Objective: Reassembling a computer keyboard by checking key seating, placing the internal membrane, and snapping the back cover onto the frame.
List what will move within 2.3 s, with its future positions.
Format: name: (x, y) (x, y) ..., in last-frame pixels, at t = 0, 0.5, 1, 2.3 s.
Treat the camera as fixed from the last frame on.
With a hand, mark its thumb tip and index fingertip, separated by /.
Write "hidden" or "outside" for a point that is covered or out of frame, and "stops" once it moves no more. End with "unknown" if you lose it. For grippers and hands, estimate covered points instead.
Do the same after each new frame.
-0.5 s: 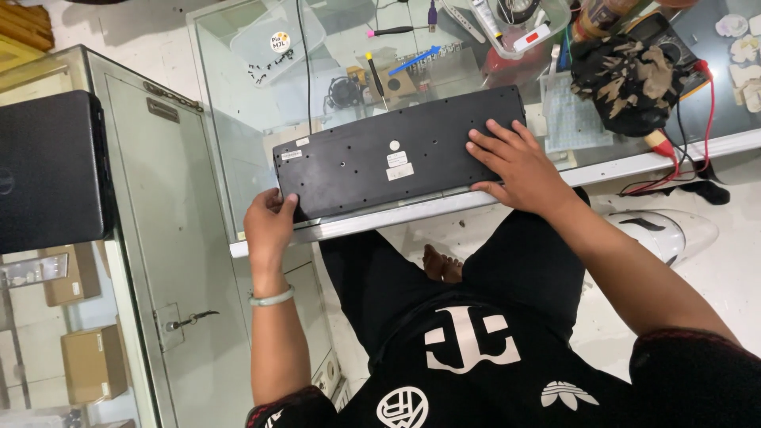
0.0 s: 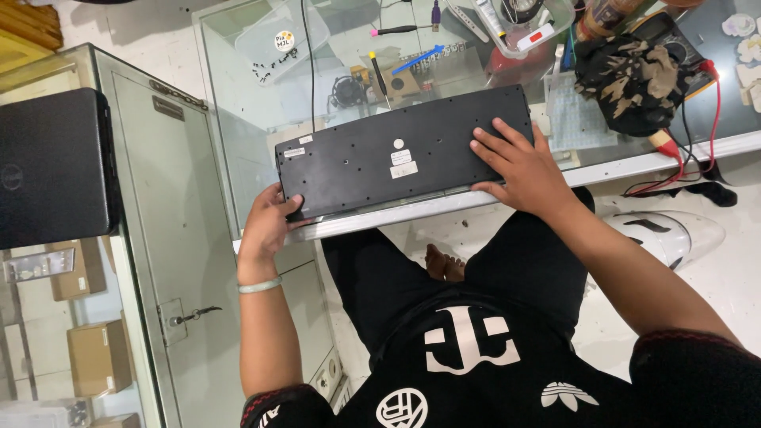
black computer keyboard: (403, 153) (397, 95) (413, 177) (409, 185)
left hand: (298, 197)/(292, 185) (262, 158)/(262, 125) (300, 211)/(297, 195) (304, 221)/(287, 208)
right hand: (471, 188)/(469, 143) (492, 138)/(493, 80) (485, 209)/(485, 169) (477, 221)/(478, 184)

